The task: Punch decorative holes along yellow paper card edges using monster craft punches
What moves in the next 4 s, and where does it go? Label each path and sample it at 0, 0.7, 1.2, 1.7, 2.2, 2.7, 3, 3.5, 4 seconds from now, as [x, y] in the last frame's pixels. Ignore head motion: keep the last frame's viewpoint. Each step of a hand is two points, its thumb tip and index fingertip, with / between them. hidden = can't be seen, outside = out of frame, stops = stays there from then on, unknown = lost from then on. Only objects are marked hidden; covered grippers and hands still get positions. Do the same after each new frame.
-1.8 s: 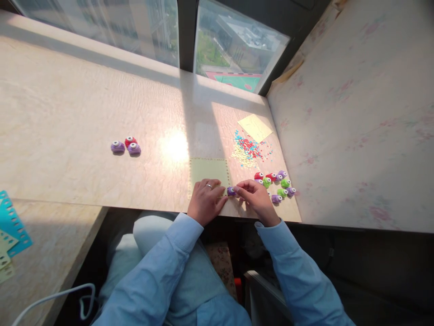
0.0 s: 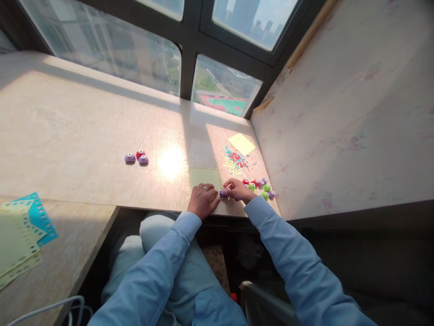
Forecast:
purple monster craft punch: [223, 194] [234, 194] [244, 199] stops
yellow card with punched edges: [205, 180] [205, 180] [205, 180] [205, 180] [205, 180] [205, 180] [207, 188] [207, 189] [182, 159]
left hand: [219, 199]/[217, 196] [219, 198]/[217, 196] [218, 198]/[217, 195] [218, 199]/[217, 195] [210, 197]/[209, 192] [190, 202]/[185, 187] [194, 206]/[194, 194] [194, 201]/[193, 204] [162, 175]/[165, 177]
right hand: [220, 194]/[225, 188] [235, 195]/[233, 191] [243, 200]/[244, 195] [232, 205]/[230, 203] [233, 203]/[230, 202] [231, 205]/[229, 202] [225, 208]/[224, 201] [225, 211]/[228, 201] [224, 207]/[223, 200]

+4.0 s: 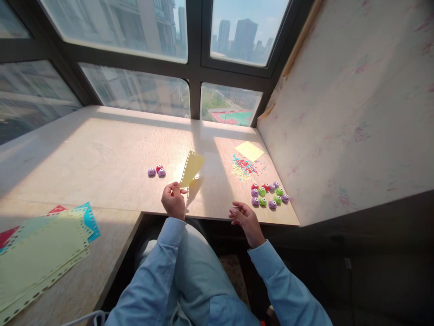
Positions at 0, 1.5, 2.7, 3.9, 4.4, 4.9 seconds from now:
yellow card with punched edges: [192, 168] [169, 207] [215, 190] [203, 183] [233, 175] [206, 174]
left hand: [176, 182]/[179, 185] [161, 224]/[148, 213] [212, 196]/[210, 190] [195, 187]/[190, 185] [227, 179]/[227, 175] [199, 178]/[194, 179]
right hand: [232, 209]/[233, 204] [181, 228]/[178, 227] [226, 216]/[220, 215] [236, 221]/[231, 221] [240, 228]/[237, 227] [232, 226]/[228, 226]

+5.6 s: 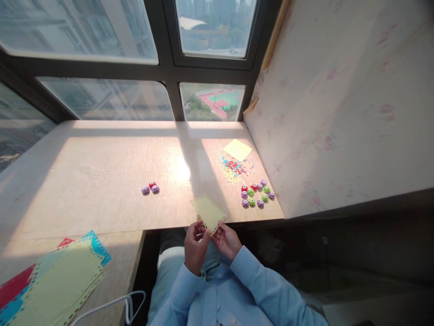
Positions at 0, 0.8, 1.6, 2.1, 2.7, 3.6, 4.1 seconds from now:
yellow card with punched edges: [208, 213] [222, 191] [217, 182] [200, 186] [161, 215] [160, 225] [63, 277]
left hand: [209, 230]/[203, 223] [205, 217]/[201, 214] [196, 222]/[194, 222] [189, 227]/[187, 223] [154, 231]/[160, 234] [155, 241]/[158, 244] [86, 285]/[87, 285]
right hand: [218, 222]/[212, 223] [230, 202]/[227, 201] [220, 193]/[219, 189] [203, 199]/[200, 199] [171, 231]/[173, 232] [177, 222]/[180, 224] [200, 216]/[204, 215]

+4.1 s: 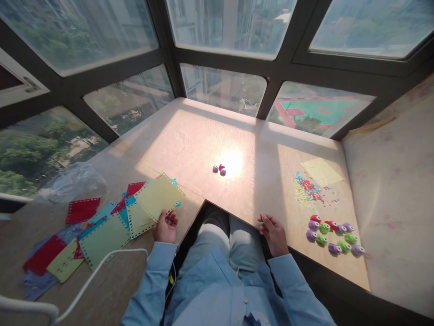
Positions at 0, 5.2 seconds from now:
left hand: [167, 211]/[168, 211] [194, 204]/[188, 196]
right hand: [262, 216]/[261, 217] [243, 202]/[236, 199]

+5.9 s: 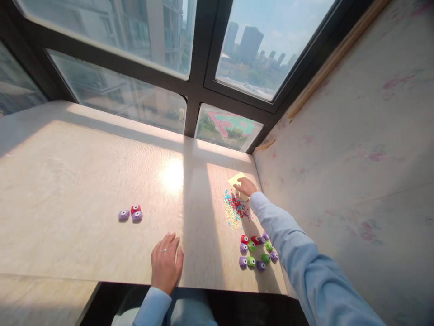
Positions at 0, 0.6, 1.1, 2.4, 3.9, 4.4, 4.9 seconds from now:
plain yellow card: [237, 180] [244, 181] [239, 182] [212, 235] [201, 262] stops
purple monster craft punch: [137, 216] [137, 216] [137, 216] [137, 216] [137, 216] [144, 218] [159, 224]
left hand: [179, 247]/[180, 239] [179, 248]/[181, 245] [178, 249]/[182, 246] [179, 249]/[184, 247] [139, 230]/[135, 222] [146, 223]/[144, 213] [163, 226]/[163, 221]
right hand: [235, 185]/[237, 181] [232, 185]/[234, 186] [241, 179]/[242, 180] [215, 221]/[214, 224] [217, 253]/[216, 249] [217, 248]/[215, 249] [218, 249]/[215, 249]

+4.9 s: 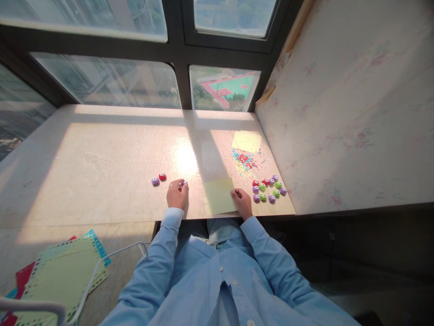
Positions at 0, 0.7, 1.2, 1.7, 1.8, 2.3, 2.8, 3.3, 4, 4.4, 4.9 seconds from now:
purple monster craft punch: [182, 184] [200, 187] stops
left hand: [185, 184]/[185, 181] [199, 188]/[199, 184] [199, 188]/[199, 184] [198, 188]/[198, 184] [199, 188]/[199, 184] [201, 188]/[200, 185] stops
right hand: [232, 192]/[231, 194] [233, 191]/[232, 194] [233, 191]/[232, 193] [234, 191]/[232, 194] [233, 191]/[232, 194] [233, 192]/[231, 194] [232, 193]/[233, 190] [214, 198]/[212, 191] stops

